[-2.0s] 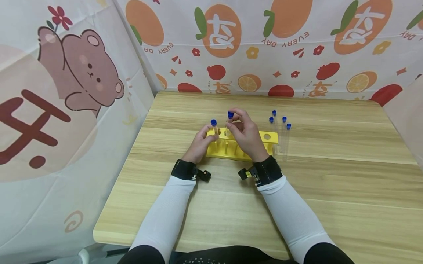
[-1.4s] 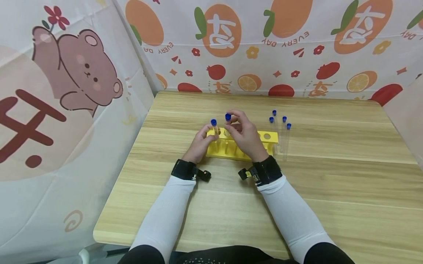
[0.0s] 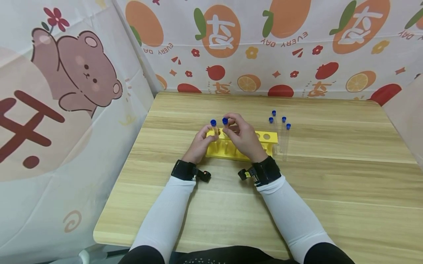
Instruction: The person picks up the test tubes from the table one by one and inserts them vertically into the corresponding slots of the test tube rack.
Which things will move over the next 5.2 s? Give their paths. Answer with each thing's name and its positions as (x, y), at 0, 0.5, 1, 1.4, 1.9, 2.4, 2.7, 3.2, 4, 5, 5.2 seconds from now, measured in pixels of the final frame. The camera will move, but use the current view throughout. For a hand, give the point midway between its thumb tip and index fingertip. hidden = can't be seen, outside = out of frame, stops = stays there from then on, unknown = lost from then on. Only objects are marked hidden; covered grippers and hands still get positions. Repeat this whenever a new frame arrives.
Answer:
right hand: (213, 123) (213, 125) (213, 128) (214, 129) (214, 130) (214, 130) (216, 128) (240, 114) (276, 120) (279, 128) (279, 129)

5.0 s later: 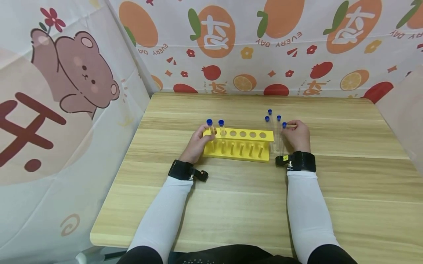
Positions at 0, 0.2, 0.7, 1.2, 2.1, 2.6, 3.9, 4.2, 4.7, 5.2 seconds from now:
clear test tube with blue cap: (284, 141) (284, 141) (284, 141) (283, 141) (285, 141) (286, 141) (287, 138) (287, 138) (290, 134) (292, 129)
right hand: (275, 128) (274, 128) (275, 128) (275, 128) (274, 129) (275, 129) (275, 128) (274, 127) (275, 120) (278, 111)

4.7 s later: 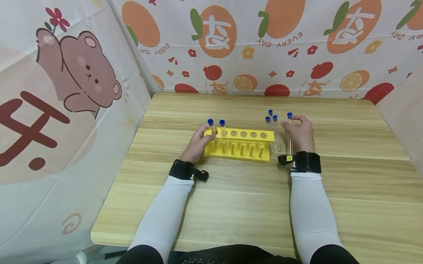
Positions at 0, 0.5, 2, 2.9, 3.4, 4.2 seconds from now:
clear test tube with blue cap: (291, 134) (293, 129) (286, 118) (280, 116) (278, 115) (273, 113)
right hand: (276, 120) (279, 111) (277, 101) (271, 102) (269, 101) (264, 100)

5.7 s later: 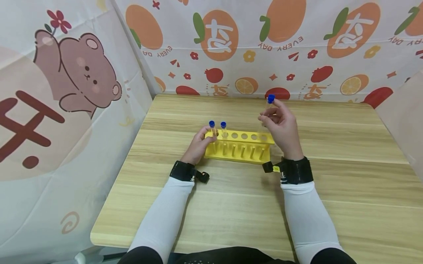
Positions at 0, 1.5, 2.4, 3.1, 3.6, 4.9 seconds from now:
clear test tube with blue cap: (266, 116) (248, 119) (237, 125) (236, 131) (235, 135) (235, 137)
right hand: (254, 106) (235, 112) (226, 118) (224, 124) (223, 127) (222, 130)

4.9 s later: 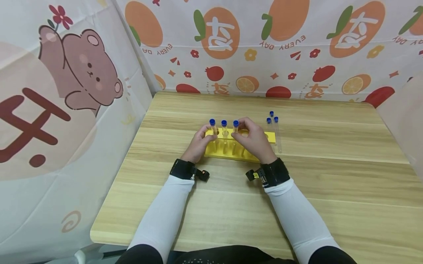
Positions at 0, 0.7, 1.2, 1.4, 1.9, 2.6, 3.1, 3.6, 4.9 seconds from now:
right hand: (222, 130) (222, 129) (226, 125) (230, 122) (243, 116) (259, 107) (266, 108) (270, 110) (273, 122)

